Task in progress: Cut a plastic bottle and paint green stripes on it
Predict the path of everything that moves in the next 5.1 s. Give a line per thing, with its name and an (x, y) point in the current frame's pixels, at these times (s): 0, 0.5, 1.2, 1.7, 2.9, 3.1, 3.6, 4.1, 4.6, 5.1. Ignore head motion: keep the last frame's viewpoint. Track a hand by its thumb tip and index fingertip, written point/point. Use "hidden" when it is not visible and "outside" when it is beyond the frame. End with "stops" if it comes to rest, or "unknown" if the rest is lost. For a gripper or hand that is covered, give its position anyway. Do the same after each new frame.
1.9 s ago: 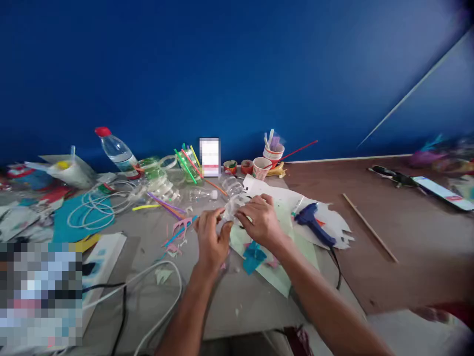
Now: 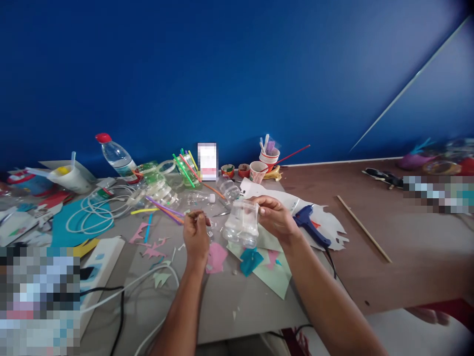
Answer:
clear cut plastic bottle bottom: (242, 223) (244, 215) (251, 248) (243, 253) (251, 243) (251, 240) (259, 226) (260, 224) (261, 230) (244, 251)
left hand: (202, 213)/(202, 213) (209, 216)/(197, 205) (207, 214)/(209, 208) (220, 221)/(221, 208) (203, 212)/(206, 217) (211, 216)/(204, 209) (207, 217)/(207, 214) (202, 212)/(206, 209) (193, 210)/(208, 203) (193, 219)/(216, 200)
right hand: (260, 209)/(253, 205) (259, 204)/(256, 197) (244, 208)/(228, 213) (225, 226)/(220, 230) (238, 210)/(230, 206) (241, 207)/(233, 205) (261, 191)/(247, 196) (272, 186)/(249, 195) (265, 189)/(243, 197) (230, 218)/(227, 219)

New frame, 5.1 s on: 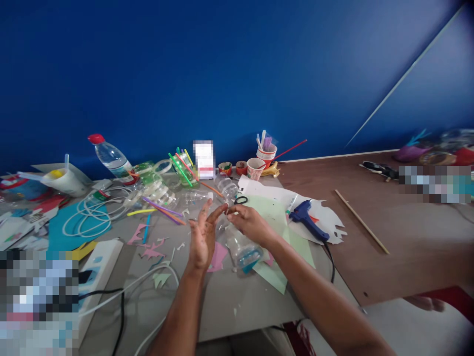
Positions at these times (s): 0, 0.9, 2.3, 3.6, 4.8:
clear cut plastic bottle bottom: (243, 248) (244, 249) (258, 228) (262, 221) (255, 233)
left hand: (190, 218)/(213, 198) (229, 223)/(227, 213) (200, 220)/(205, 213) (207, 213)/(208, 209) (236, 230)/(236, 228)
right hand: (228, 216)/(226, 217) (224, 217)/(230, 227) (254, 192)/(248, 197) (266, 186)/(256, 192) (258, 189)/(249, 190)

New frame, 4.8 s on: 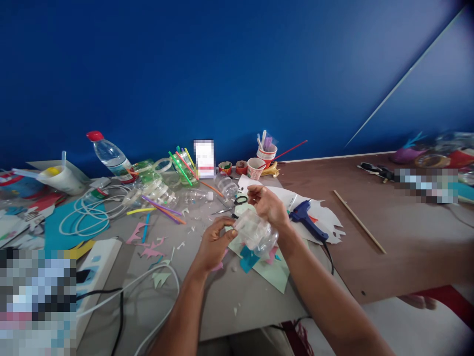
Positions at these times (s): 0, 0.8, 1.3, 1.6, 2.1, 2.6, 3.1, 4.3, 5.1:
clear cut plastic bottle bottom: (256, 232) (225, 217) (228, 213) (227, 214) (226, 211) (222, 214) (225, 225) (213, 221) (210, 222)
left hand: (237, 229)/(237, 228) (209, 214)/(216, 215) (211, 216)/(211, 208) (210, 216)/(213, 210) (206, 217)/(209, 207) (206, 216)/(206, 210) (208, 216)/(212, 212) (194, 213)/(196, 215) (192, 214)/(192, 215)
right hand: (259, 189)/(250, 190) (232, 228)/(227, 199) (239, 198)/(230, 215) (240, 199)/(229, 223) (239, 198)/(226, 225) (246, 193)/(239, 201) (238, 206)/(231, 205) (246, 196)/(241, 199) (239, 218)/(235, 205)

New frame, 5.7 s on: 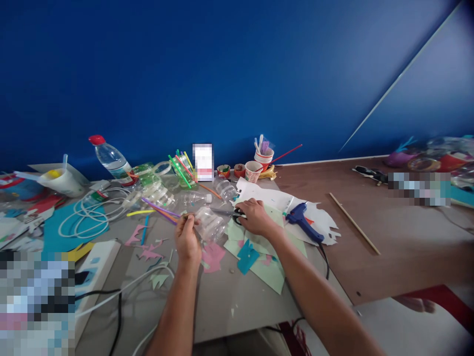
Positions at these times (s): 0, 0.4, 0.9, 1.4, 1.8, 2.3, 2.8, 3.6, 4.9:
clear cut plastic bottle bottom: (210, 223) (215, 226) (210, 228) (206, 218) (214, 213) (212, 213) (212, 223) (208, 230) (208, 230)
black-handled scissors: (232, 212) (238, 200) (231, 208) (229, 203) (231, 203) (229, 219) (225, 227) stops
left hand: (194, 215)/(194, 218) (200, 216)/(200, 217) (195, 215)/(196, 218) (187, 216)/(189, 216) (197, 218)/(205, 215) (197, 216)/(203, 218) (194, 218)/(199, 215) (189, 218)/(195, 221) (186, 220)/(194, 222)
right hand: (242, 217)/(237, 211) (246, 204)/(241, 200) (245, 217)/(234, 209) (228, 210)/(228, 207) (227, 213)/(228, 204) (241, 228)/(227, 229) (242, 227)/(232, 244) (238, 225)/(230, 244) (235, 223)/(228, 243)

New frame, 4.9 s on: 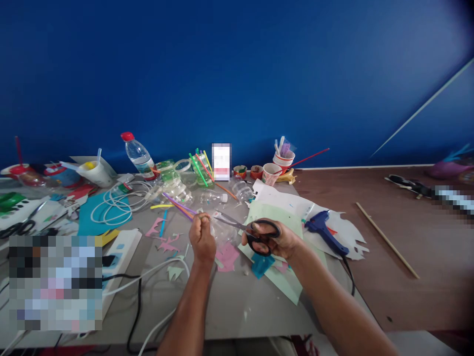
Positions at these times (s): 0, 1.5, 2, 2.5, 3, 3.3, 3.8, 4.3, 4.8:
clear cut plastic bottle bottom: (224, 228) (237, 246) (227, 230) (232, 230) (235, 228) (241, 237) (240, 246) stops
black-handled scissors: (244, 227) (240, 226) (256, 207) (254, 210) (261, 208) (266, 207) stops
left hand: (204, 217)/(210, 219) (218, 222)/(223, 225) (210, 215)/(215, 219) (214, 215)/(219, 220) (220, 216)/(225, 221) (226, 218)/(231, 223) (230, 220)/(234, 228) (233, 220)/(236, 228) (233, 221)/(237, 227)
right hand: (254, 225)/(246, 244) (253, 220)/(249, 238) (256, 218)/(258, 206) (263, 219)/(257, 207) (253, 212)/(245, 210) (242, 221)/(236, 223) (239, 223)/(238, 228) (244, 224)/(242, 230) (249, 224)/(245, 226)

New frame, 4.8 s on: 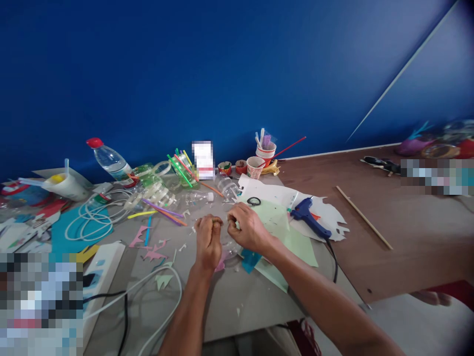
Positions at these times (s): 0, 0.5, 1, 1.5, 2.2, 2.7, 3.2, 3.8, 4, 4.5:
clear cut plastic bottle bottom: (230, 247) (227, 240) (224, 244) (233, 235) (243, 243) (236, 236) (248, 241) (236, 234) stops
left hand: (217, 221)/(223, 226) (208, 218)/(214, 224) (188, 219)/(199, 211) (219, 221)/(224, 217) (225, 229)/(229, 231) (219, 224)/(224, 221) (231, 229)/(234, 231) (217, 222)/(219, 211) (220, 221)/(222, 211) (221, 221)/(222, 208)
right hand: (235, 221)/(231, 224) (236, 212)/(221, 206) (227, 226)/(229, 226) (226, 220)/(227, 222) (231, 229)/(237, 235) (234, 219)/(234, 225) (236, 226)/(243, 234) (236, 217)/(234, 221) stops

